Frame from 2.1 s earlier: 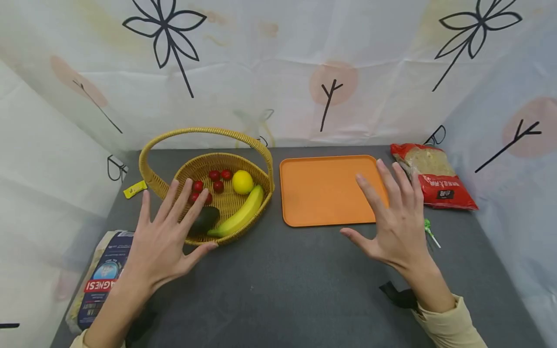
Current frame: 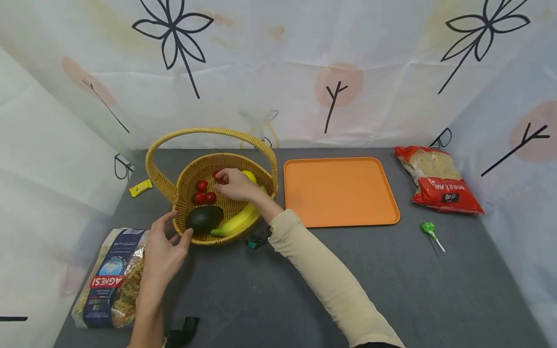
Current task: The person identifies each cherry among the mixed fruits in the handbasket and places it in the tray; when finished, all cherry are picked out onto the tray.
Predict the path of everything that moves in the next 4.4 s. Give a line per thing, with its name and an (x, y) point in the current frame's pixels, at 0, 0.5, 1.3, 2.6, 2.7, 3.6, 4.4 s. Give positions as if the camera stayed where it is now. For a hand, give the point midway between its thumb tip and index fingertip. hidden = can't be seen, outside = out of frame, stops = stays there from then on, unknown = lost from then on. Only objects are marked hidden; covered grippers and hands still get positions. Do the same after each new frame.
red cherry: (219, 186) (217, 186) (216, 191) (308, 175) (308, 174) (294, 172) (295, 173)
right hand: (212, 183) (209, 189) (210, 193) (305, 178) (304, 176) (293, 173) (296, 170)

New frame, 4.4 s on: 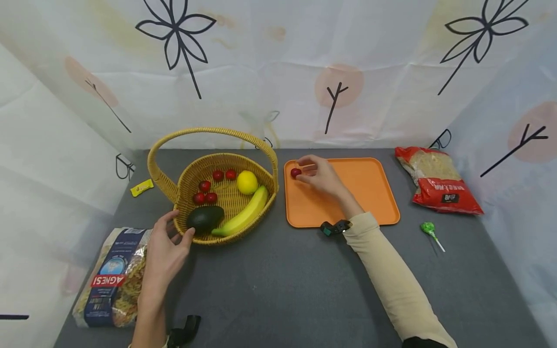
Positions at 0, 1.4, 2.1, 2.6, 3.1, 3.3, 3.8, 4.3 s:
red cherry: (211, 198) (211, 198) (211, 198) (211, 198) (210, 197) (209, 197) (213, 190) (228, 196)
right hand: (296, 170) (235, 203) (207, 188) (204, 190) (205, 197) (204, 199) (207, 192) (224, 199)

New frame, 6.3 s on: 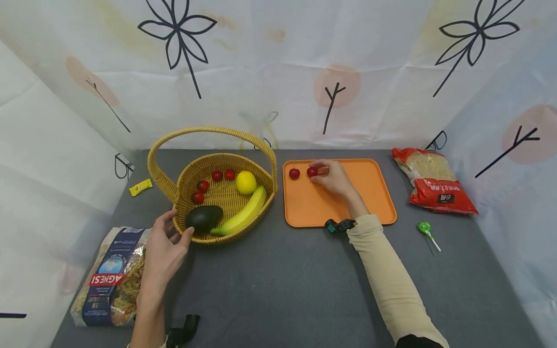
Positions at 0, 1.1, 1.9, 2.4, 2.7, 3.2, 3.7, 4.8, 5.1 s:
right hand: (310, 172) (308, 170) (259, 195) (216, 191) (205, 188) (197, 193) (192, 198) (201, 194) (196, 201)

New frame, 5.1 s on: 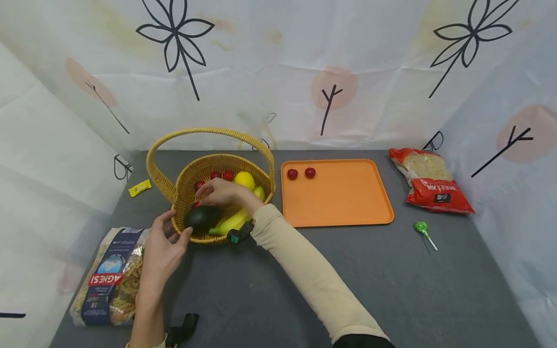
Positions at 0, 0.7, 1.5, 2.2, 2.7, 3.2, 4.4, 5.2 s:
red cherry: (197, 203) (195, 201) (219, 190) (296, 184) (324, 174) stops
right hand: (194, 201) (191, 200) (214, 192) (292, 188) (321, 175) (322, 174) (326, 168) (299, 180)

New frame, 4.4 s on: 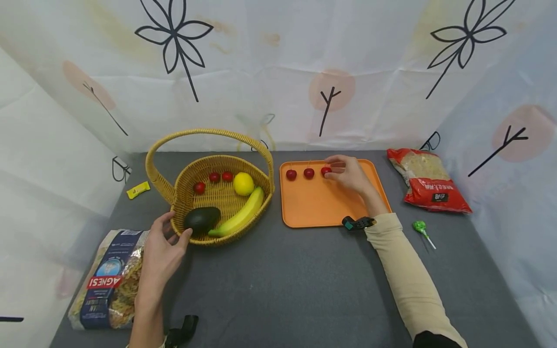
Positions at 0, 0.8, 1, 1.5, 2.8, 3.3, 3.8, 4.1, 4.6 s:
red cherry: (199, 188) (199, 188) (199, 188) (199, 188) hidden (198, 190) (195, 183) (203, 189) (260, 198)
right hand: (325, 168) (298, 181) (281, 190) (229, 201) (191, 183) (190, 192) (186, 187) (197, 192) (255, 202)

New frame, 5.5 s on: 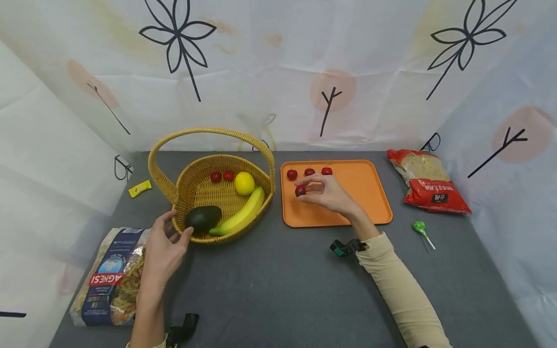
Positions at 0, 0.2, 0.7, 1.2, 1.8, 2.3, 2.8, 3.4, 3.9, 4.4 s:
right hand: (297, 193) (297, 194) (295, 197) (296, 198) (293, 199) (289, 200) (291, 198) (297, 192) (274, 196) (219, 196)

